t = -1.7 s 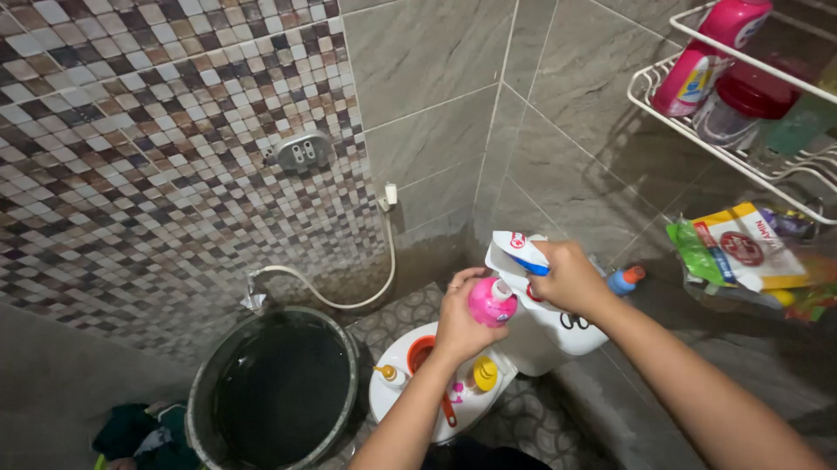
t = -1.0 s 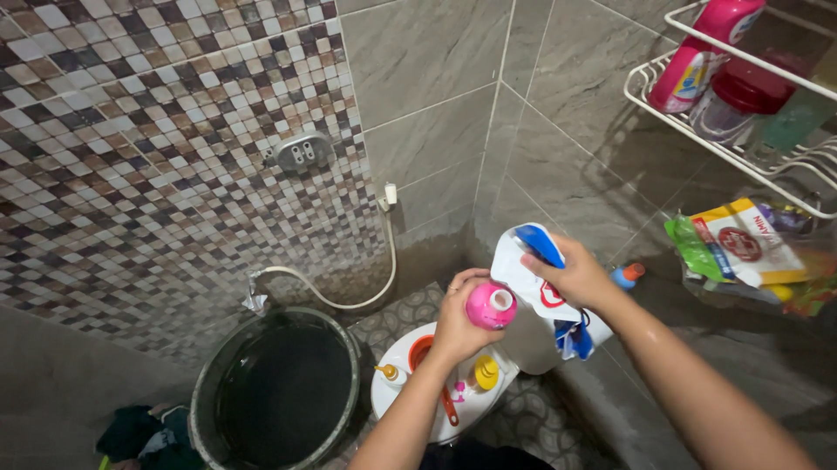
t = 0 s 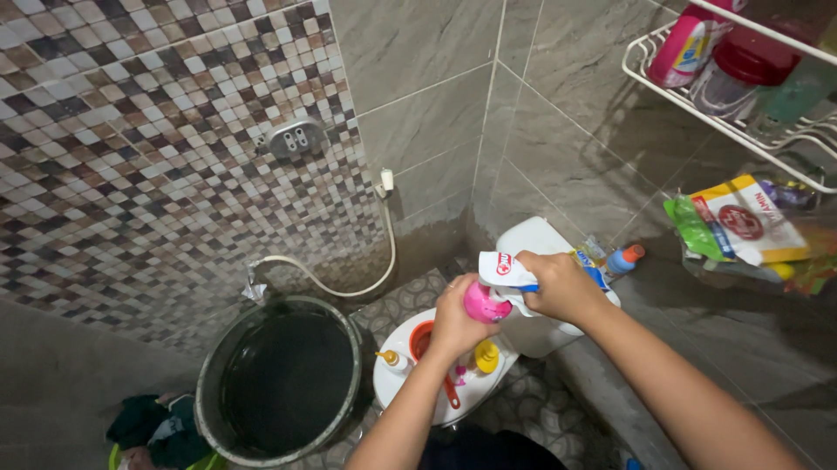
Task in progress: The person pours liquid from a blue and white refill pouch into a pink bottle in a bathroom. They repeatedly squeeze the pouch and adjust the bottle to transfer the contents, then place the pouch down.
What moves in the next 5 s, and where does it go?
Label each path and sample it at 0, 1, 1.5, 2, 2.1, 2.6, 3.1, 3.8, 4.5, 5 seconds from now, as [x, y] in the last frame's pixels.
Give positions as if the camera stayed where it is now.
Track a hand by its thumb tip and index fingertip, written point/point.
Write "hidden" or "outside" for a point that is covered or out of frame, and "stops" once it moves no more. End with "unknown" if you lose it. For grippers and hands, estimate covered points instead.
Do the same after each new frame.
pink plastic bottle: [485, 304] [485, 301] [485, 301] [489, 297] [489, 297] [491, 294] [494, 294] [491, 297] [498, 313] [482, 322]
blue and white refill pouch: [511, 279] [536, 286] [542, 292] [539, 283] [539, 283] [538, 285] [533, 274] [509, 270] [554, 283] [558, 291]
left hand: [495, 326]/[488, 283] [495, 326]/[486, 281] [498, 326]/[487, 280] [499, 322]/[490, 277] [499, 321]/[491, 276] [502, 319]/[492, 274] [504, 321]/[493, 276] [507, 322]/[494, 283] [512, 337]/[503, 293] [503, 344]/[489, 302]
right hand: [528, 284]/[522, 274] [509, 273]/[524, 267] [530, 306]/[536, 286] [535, 290]/[544, 293] [532, 290]/[543, 296] [522, 285]/[533, 295] [513, 264]/[527, 273] [517, 280]/[517, 273] [536, 263]/[543, 278] [557, 258]/[553, 267]

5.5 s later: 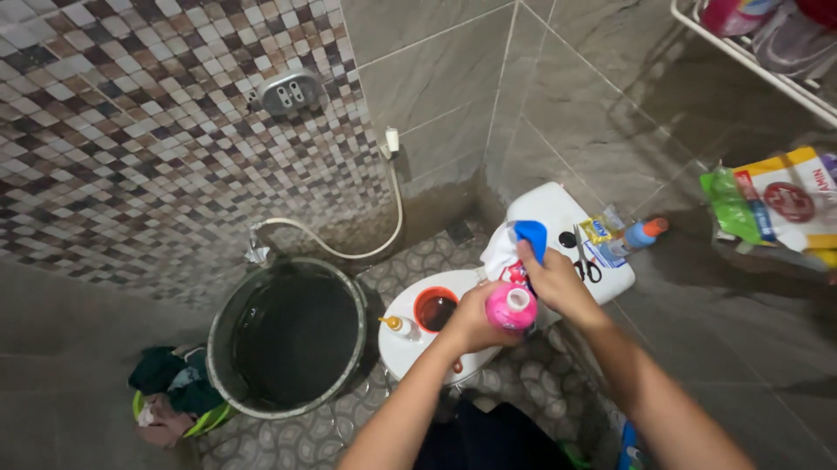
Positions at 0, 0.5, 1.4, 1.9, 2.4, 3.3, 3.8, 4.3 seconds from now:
pink plastic bottle: [510, 308] [498, 284] [463, 247] [490, 277] [493, 279] [514, 287] [500, 281] [495, 274]
blue and white refill pouch: [515, 258] [539, 263] [525, 229] [491, 210] [495, 208] [524, 201] [510, 207] [507, 206]
left hand: [523, 342]/[516, 295] [506, 320]/[507, 272] [483, 279]/[472, 241] [502, 313]/[503, 268] [507, 320]/[508, 267] [529, 330]/[529, 270] [509, 321]/[508, 266] [506, 313]/[500, 260]
right hand: [520, 243]/[522, 268] [532, 231]/[550, 253] [556, 267]/[554, 260] [522, 270]/[525, 245] [513, 293]/[512, 289] [528, 269]/[534, 274] [522, 277]/[533, 275] [520, 271]/[527, 262]

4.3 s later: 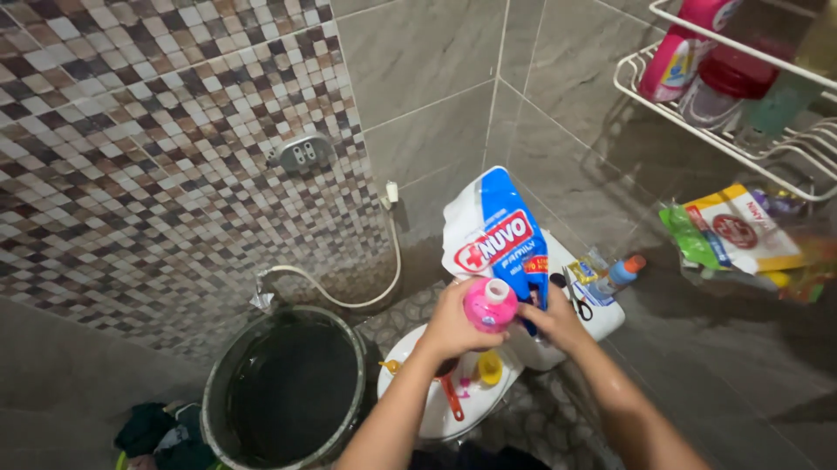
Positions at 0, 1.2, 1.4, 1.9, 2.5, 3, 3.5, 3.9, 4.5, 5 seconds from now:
pink plastic bottle: [490, 304] [504, 312] [503, 310] [502, 313] [502, 320] [498, 315] [480, 306] [479, 308] [489, 310] [495, 312]
blue and white refill pouch: [498, 244] [515, 255] [517, 253] [523, 263] [517, 272] [553, 255] [543, 255] [551, 279] [540, 279] [532, 272]
left hand: [502, 339]/[494, 291] [509, 346]/[512, 293] [517, 347]/[514, 293] [508, 346]/[508, 292] [510, 354]/[508, 299] [509, 351]/[506, 301] [493, 334]/[483, 292] [493, 333]/[484, 292] [501, 336]/[493, 296] [505, 340]/[497, 298]
right hand: [513, 302]/[519, 295] [518, 300]/[522, 287] [520, 292]/[526, 285] [538, 243]/[543, 270] [525, 260]/[540, 285] [522, 288]/[533, 281] [557, 239]/[552, 275] [541, 267]/[541, 249] [546, 252]/[558, 277] [551, 259]/[556, 279]

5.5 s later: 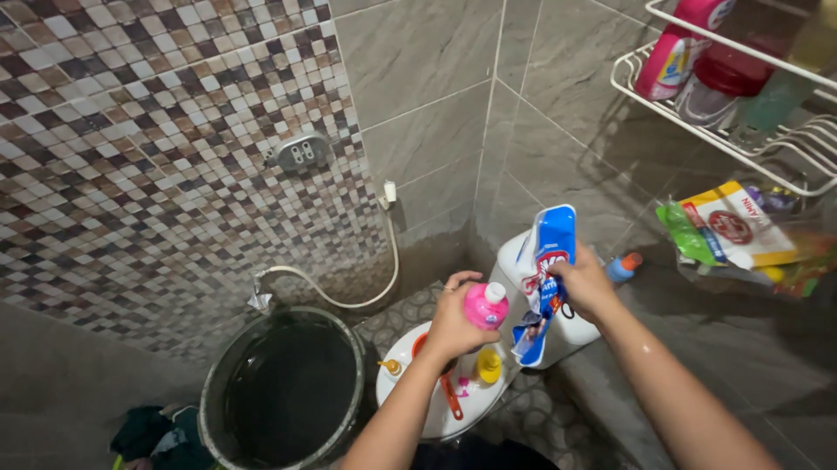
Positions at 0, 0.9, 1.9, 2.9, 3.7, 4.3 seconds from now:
blue and white refill pouch: [545, 279] [527, 267] [529, 273] [526, 269] [521, 272] [524, 267]
right hand: [550, 267]/[550, 253] [532, 245]/[550, 268] [506, 269]/[531, 271] [529, 247]/[538, 263] [519, 261]/[544, 280] [503, 264]/[541, 276]

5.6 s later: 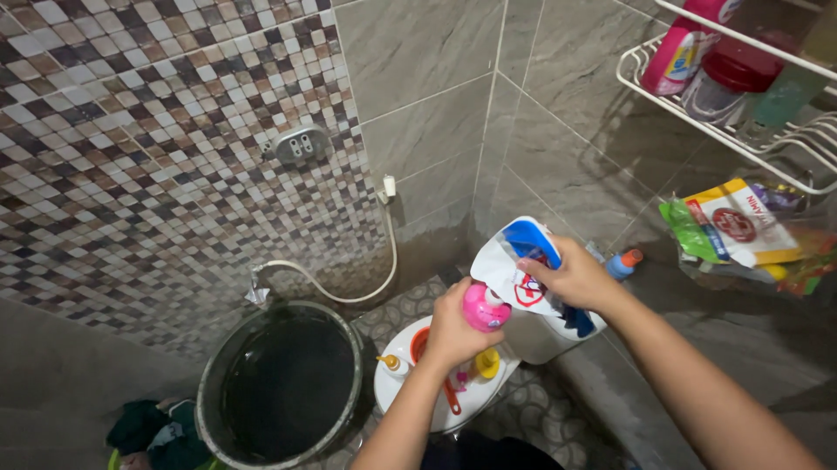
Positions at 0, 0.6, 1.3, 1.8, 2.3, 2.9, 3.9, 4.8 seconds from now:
pink plastic bottle: [485, 308] [491, 310] [490, 314] [488, 311] [476, 332] [415, 374] [431, 412] hidden
blue and white refill pouch: [530, 275] [530, 272] [513, 277] [536, 270] [554, 301] [515, 316] [480, 351] [454, 320]
left hand: [498, 333]/[487, 292] [503, 334]/[491, 291] [504, 339]/[496, 303] [501, 338]/[494, 293] [493, 352]/[484, 310] [437, 383]/[410, 354] [444, 422]/[414, 397] [421, 343]/[424, 339]
right hand: [528, 263]/[521, 257] [496, 285]/[539, 282] [499, 284]/[529, 273] [522, 271]/[560, 270] [559, 276]/[565, 289] [527, 291]/[531, 294] [487, 335]/[489, 341] [431, 380]/[441, 375]

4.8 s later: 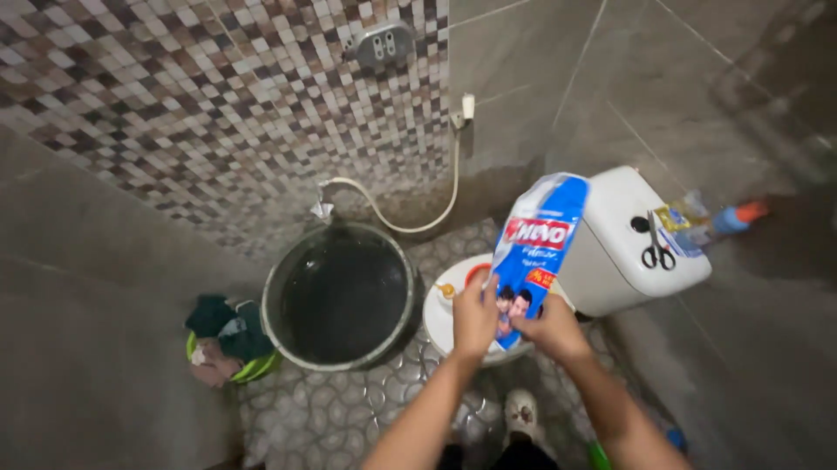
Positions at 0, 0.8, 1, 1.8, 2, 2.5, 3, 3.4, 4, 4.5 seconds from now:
blue and white refill pouch: [535, 258] [533, 229] [533, 227] [566, 241] [564, 239] [558, 236] [561, 238] [581, 223] [593, 218] [549, 230]
left hand: [496, 277]/[498, 274] [509, 255]/[512, 249] [510, 252]/[508, 244] [541, 257]/[535, 237] [553, 265]/[536, 241] [525, 263]/[533, 258] [541, 263]/[533, 247] [542, 256]/[533, 239] [561, 265]/[560, 259] [552, 271]/[557, 259]
right hand: [500, 316]/[511, 313] [560, 330]/[567, 259] [560, 322]/[563, 285] [576, 344]/[583, 312] [584, 324]/[590, 302] [622, 309]/[604, 305] [585, 340]/[599, 303] [574, 322]/[614, 306] [609, 289]/[644, 285] [579, 303]/[616, 253]

